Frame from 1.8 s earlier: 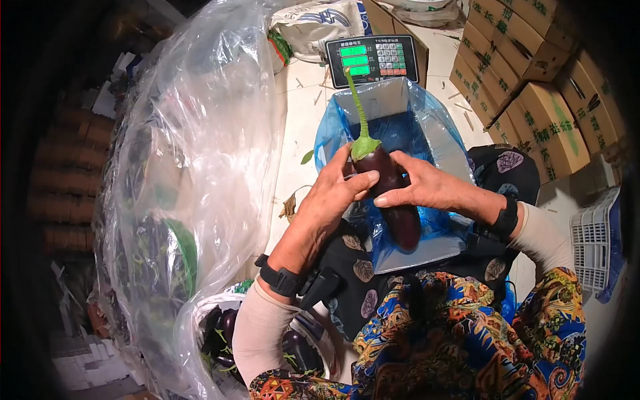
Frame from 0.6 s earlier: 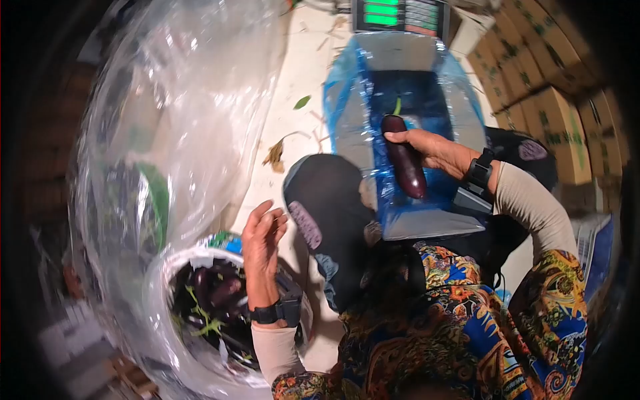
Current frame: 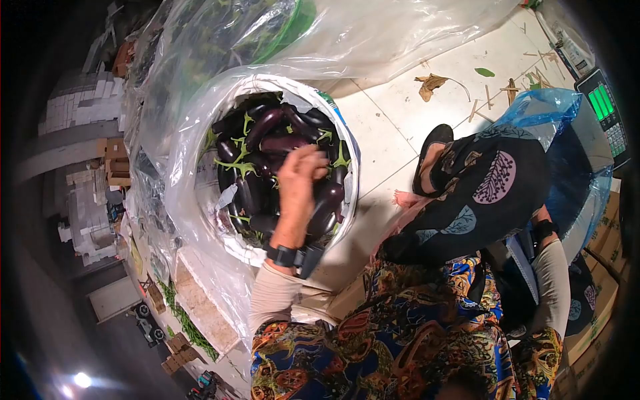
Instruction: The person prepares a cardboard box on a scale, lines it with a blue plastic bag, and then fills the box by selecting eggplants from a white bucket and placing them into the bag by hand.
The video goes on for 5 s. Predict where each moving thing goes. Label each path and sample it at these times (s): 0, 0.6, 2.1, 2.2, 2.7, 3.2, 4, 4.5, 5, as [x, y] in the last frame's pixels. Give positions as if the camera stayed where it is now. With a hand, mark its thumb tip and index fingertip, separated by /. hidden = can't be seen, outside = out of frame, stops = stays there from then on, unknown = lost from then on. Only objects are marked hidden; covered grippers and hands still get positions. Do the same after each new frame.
long dark purple eggplant: hidden [305, 172] [293, 164] [292, 164] [298, 160] [271, 151] [570, 242] [534, 204] [514, 198]
left hand: [315, 155]/[317, 148] [292, 184]/[284, 156] [326, 169]/[331, 166] [325, 171]/[332, 163] [272, 147]/[270, 132] [200, 99]/[206, 78] [573, 103]/[566, 95] [441, 83]/[439, 76] [419, 112]/[420, 109]
right hand: [526, 182]/[521, 180] [526, 190]/[524, 188] [529, 201]/[531, 198] [528, 199]/[530, 196] [522, 193]/[525, 191] [536, 186]/[539, 190] [575, 242]/[570, 216] [535, 187]/[539, 188] [524, 183]/[533, 185]

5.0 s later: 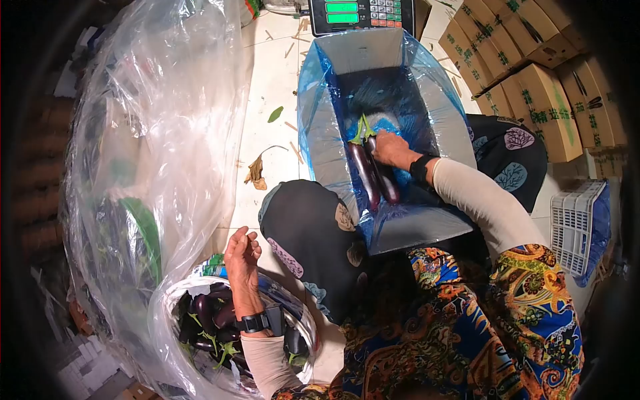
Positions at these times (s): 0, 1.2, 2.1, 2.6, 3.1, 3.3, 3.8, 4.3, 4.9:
thick dark purple eggplant: hidden hidden hidden hidden [234, 387] [244, 375] [226, 395] [221, 376] [238, 383]
left hand: [244, 236]/[245, 228] [275, 244]/[275, 232] [286, 291]/[288, 281] [277, 327]/[259, 321] [248, 354]/[242, 355] [252, 354]/[246, 362] [258, 320]/[235, 327] [240, 324]/[233, 322] [235, 359]/[221, 366]
right hand: [374, 152]/[383, 140] [354, 157]/[366, 154] [370, 142]/[365, 138] [394, 129]/[386, 122] [398, 139]/[388, 135] [405, 137]/[397, 134] [406, 139]/[397, 139] [408, 147]/[405, 144] [411, 138]/[396, 134]

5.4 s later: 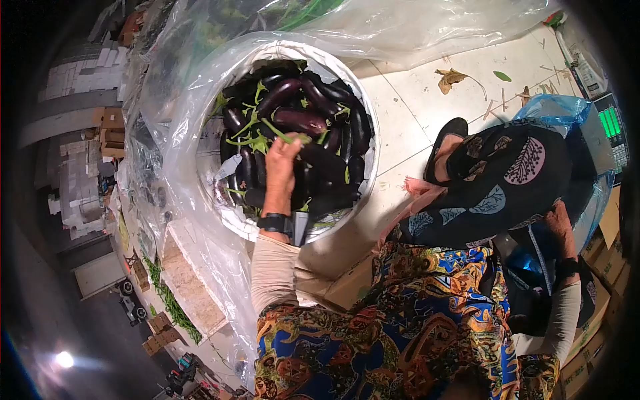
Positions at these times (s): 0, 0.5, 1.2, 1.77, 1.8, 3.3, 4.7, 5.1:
glossy dark eggplant: hidden hidden hidden hidden hidden [328, 123] [531, 215] [531, 214]
thick dark purple eggplant: [318, 184] [318, 184] [318, 184] [328, 194] [327, 193] hidden hidden hidden
smooth dark purple eggplant: [320, 160] [328, 159] [340, 150] stops
short dark eggplant: hidden hidden [281, 145] [272, 136] [272, 136] hidden hidden hidden
left hand: [299, 141]/[299, 136] [316, 155]/[304, 145] [287, 166]/[270, 144] [332, 200]/[330, 177] [335, 197]/[332, 177] [320, 122]/[326, 106] [530, 221]/[542, 196] [526, 212]/[543, 211]
right hand: [548, 209]/[548, 207] [546, 205]/[548, 208] [547, 209]/[546, 207] [549, 213]/[546, 199] [549, 213]/[547, 200] [555, 200]/[560, 195] [593, 217]/[597, 208] [594, 213]/[598, 205]

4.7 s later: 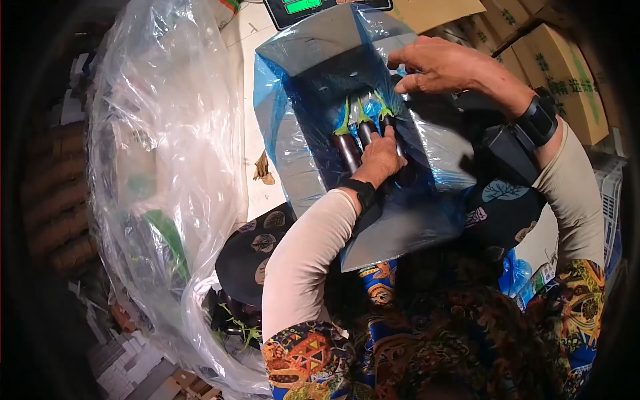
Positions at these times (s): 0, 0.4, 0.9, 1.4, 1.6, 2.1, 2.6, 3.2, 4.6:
glossy dark eggplant: [400, 155] [398, 157] [390, 163] stops
plump reddish-purple eggplant: [248, 315] [248, 315] [248, 315] [248, 315] [248, 315] [248, 315] [248, 315] [253, 309] [259, 303]
smooth dark purple eggplant: [277, 301] [277, 301] [277, 301] [277, 301] [280, 294] [236, 317] hidden hidden hidden
left hand: [404, 162]/[387, 128] [391, 166]/[401, 137] [254, 163]/[257, 143] [281, 316]/[262, 308] [289, 305]/[271, 297] [240, 326]/[247, 313] [282, 303]/[280, 298] [248, 282]/[252, 279] [262, 263]/[253, 271]
right hand: [401, 89]/[397, 64] [392, 92]/[388, 68] [396, 110]/[383, 83] [383, 143]/[375, 116] [385, 137]/[378, 113] [388, 133]/[375, 113] [396, 123]/[385, 99] [400, 119]/[388, 93] [397, 117]/[386, 93]

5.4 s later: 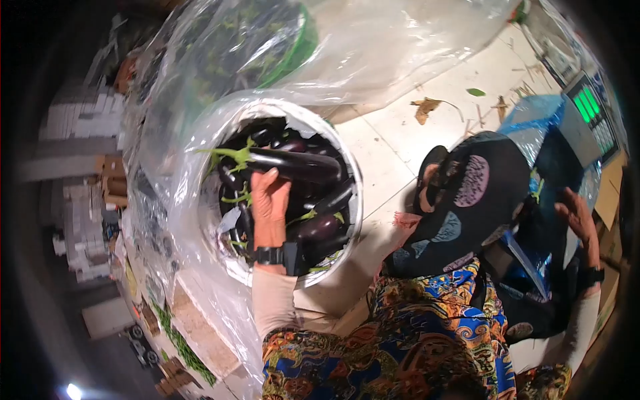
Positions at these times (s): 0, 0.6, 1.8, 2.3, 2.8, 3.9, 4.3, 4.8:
slender dark eggplant with long stem: [292, 165] [589, 188] [542, 192] [539, 192] [537, 188] hidden hidden hidden
left hand: [276, 174]/[267, 151] [580, 207]/[601, 183] [535, 224]/[524, 207] [528, 226]/[520, 204] [522, 220]/[520, 202] [325, 148]/[328, 141] [337, 161]/[335, 155] [333, 158]/[330, 145]
right hand: [560, 208]/[564, 191] [601, 156]/[584, 156] [577, 201]/[577, 188] [562, 213]/[563, 202] [554, 213]/[553, 198] [544, 205]/[539, 198] [542, 201]/[539, 195] [544, 208]/[539, 199]

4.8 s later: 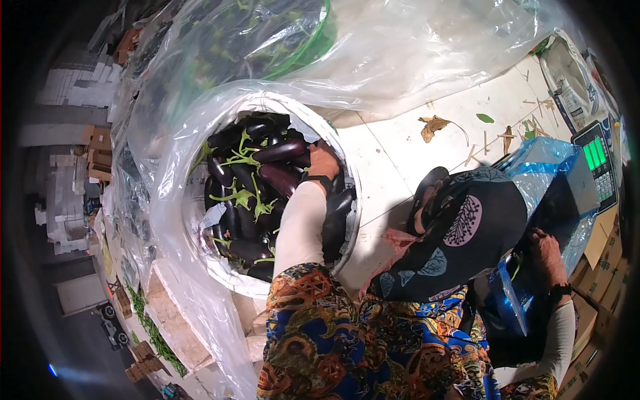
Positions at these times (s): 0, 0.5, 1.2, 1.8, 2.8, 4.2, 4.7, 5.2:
large dark eggplant: hidden hidden hidden hidden [251, 230] [600, 200] [554, 225] [531, 208]
purple eggplant with green cap: [303, 160] [260, 159] [334, 200] [328, 170] [336, 172] hidden hidden hidden
left hand: [331, 163]/[329, 149] [253, 168]/[241, 147] [305, 260]/[304, 219] [338, 197]/[328, 189] [256, 198]/[240, 195] [607, 210]/[590, 199] [556, 237]/[541, 235] [525, 227]/[518, 205]
right hand: [537, 245]/[533, 236] [534, 244]/[532, 235] [535, 247]/[532, 235] [532, 245]/[531, 234] [536, 242]/[531, 232] [588, 251]/[588, 236] [552, 248]/[552, 241] [533, 233]/[534, 230]

